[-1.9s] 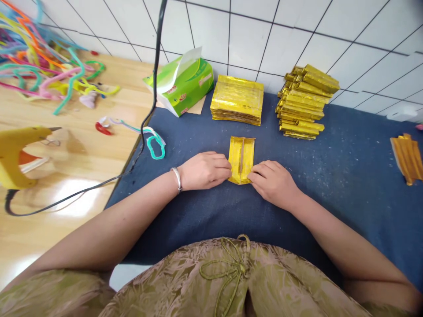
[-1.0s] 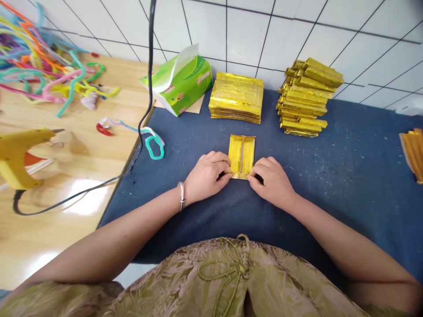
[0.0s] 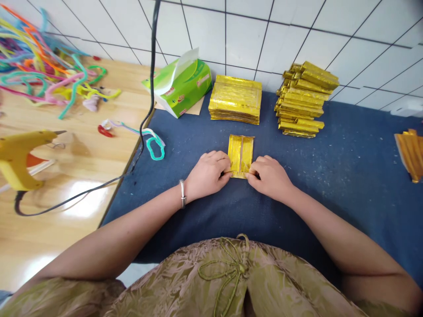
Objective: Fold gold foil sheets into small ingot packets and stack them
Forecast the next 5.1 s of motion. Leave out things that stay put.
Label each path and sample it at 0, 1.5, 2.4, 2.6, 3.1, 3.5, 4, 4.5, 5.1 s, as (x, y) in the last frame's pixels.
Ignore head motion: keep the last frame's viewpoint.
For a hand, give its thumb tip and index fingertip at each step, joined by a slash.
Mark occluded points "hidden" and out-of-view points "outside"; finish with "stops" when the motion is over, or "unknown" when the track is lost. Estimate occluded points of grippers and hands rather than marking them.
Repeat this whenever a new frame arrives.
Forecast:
gold foil sheet: (241, 157) (238, 156) (230, 165) (230, 165) (232, 165) (233, 164) (232, 156) (234, 156) (235, 153)
left hand: (230, 173)/(227, 173) (229, 188)/(237, 180) (212, 157)/(216, 156) (213, 155)/(221, 154) (218, 163)/(224, 159) (217, 164)/(224, 158) (218, 162)/(221, 152) (215, 166)/(222, 156) (214, 163)/(220, 159)
right hand: (250, 174)/(256, 179) (241, 197)/(238, 180) (246, 183)/(246, 178) (244, 185)/(246, 177) (246, 185)/(246, 174) (247, 183)/(247, 169) (249, 177)/(245, 161) (256, 172)/(249, 160) (256, 171)/(251, 167)

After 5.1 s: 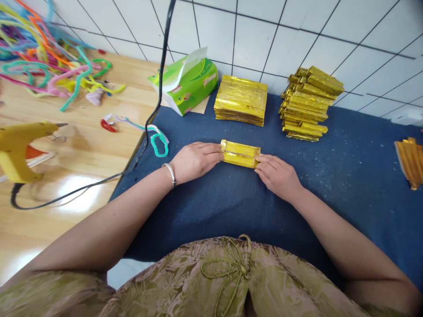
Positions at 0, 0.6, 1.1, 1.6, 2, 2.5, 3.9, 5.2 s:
right hand: (259, 172)/(255, 169) (259, 169)/(258, 171) (259, 168)/(258, 170) (258, 168)/(259, 170) (259, 168)/(258, 168) (259, 167)/(257, 168) (259, 171)/(253, 167) (264, 163)/(260, 165)

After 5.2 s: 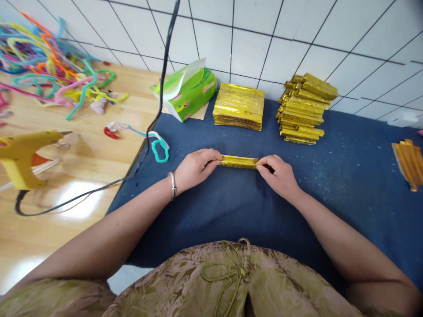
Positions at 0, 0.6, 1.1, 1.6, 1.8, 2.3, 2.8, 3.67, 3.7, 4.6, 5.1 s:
gold foil sheet: (239, 162) (237, 161) (237, 160) (237, 160) (236, 162) (236, 162) (240, 162) (258, 158) (257, 158) (254, 157) (253, 151)
left hand: (219, 162)/(221, 162) (220, 154)/(222, 156) (222, 154)/(221, 155) (221, 156)/(220, 156) (219, 158)/(220, 158) (216, 158)/(219, 160) (230, 165)/(231, 158) (253, 160)/(249, 161) (253, 160)/(248, 162) (246, 154)/(249, 154) (243, 150)/(241, 148)
right hand: (261, 167)/(258, 168) (260, 163)/(257, 166) (259, 161)/(258, 162) (259, 161)/(258, 159) (258, 162)/(258, 161) (258, 162)/(253, 160) (259, 164)/(254, 163) (262, 161)/(257, 160) (261, 161)/(257, 160) (266, 157)/(261, 157) (272, 156)/(265, 154)

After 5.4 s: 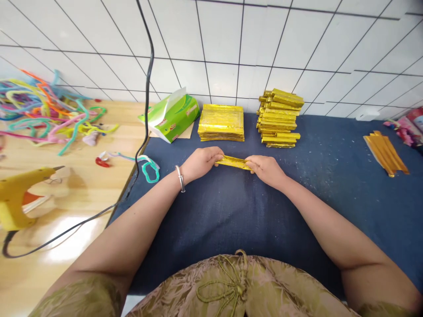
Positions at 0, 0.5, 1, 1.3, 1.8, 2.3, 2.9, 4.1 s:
gold foil sheet: (233, 162) (220, 165) (225, 168) (226, 169) (227, 168) (232, 166) (235, 167) (218, 163)
left hand: (222, 156)/(223, 161) (207, 156)/(206, 156) (214, 160)/(211, 159) (216, 163)/(211, 160) (215, 162)/(210, 159) (219, 165)/(226, 166) (228, 168)/(236, 163) (233, 189)/(236, 170)
right hand: (248, 164)/(246, 166) (243, 168)/(236, 163) (241, 173)/(236, 166) (245, 168)/(241, 170) (244, 173)/(244, 170) (245, 167)/(244, 167) (245, 164)/(245, 166) (228, 183)/(226, 162)

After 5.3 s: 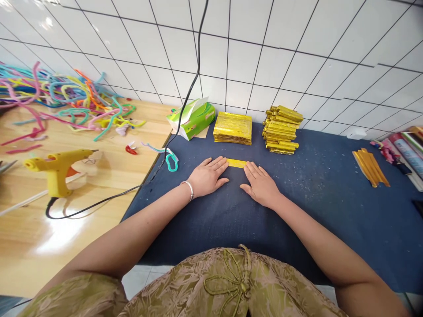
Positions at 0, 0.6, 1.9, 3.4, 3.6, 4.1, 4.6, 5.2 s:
gold foil sheet: (237, 164) (228, 161) (233, 164) (231, 164) (230, 164) (233, 163) (231, 165) (236, 164)
left hand: (228, 180)/(231, 164) (227, 178)/(231, 163) (227, 176)/(231, 161) (221, 162)/(221, 157) (220, 164)/(218, 161) (217, 160)/(222, 163) (218, 179)/(222, 171) (218, 186)/(223, 168)
right hand: (243, 186)/(245, 167) (224, 178)/(228, 158) (224, 174)/(229, 157) (245, 169)/(248, 166) (245, 169)/(247, 167) (248, 164)/(245, 167) (247, 172)/(242, 169) (218, 183)/(218, 163)

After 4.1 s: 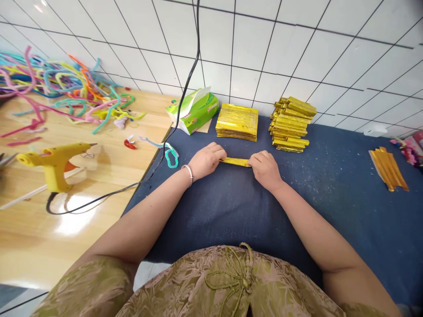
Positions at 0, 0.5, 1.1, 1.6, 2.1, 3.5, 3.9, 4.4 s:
left hand: (219, 158)/(224, 162) (219, 179)/(224, 170) (219, 186)/(225, 167) (211, 177)/(221, 169) (211, 175)/(216, 169) (218, 165)/(223, 160) (215, 158)/(217, 154) (217, 168)/(222, 168)
right hand: (252, 163)/(249, 166) (251, 172)/(245, 168) (219, 183)/(219, 161) (246, 178)/(241, 163) (254, 177)/(246, 164) (258, 171)/(254, 158) (253, 175)/(247, 170) (252, 173)/(249, 168)

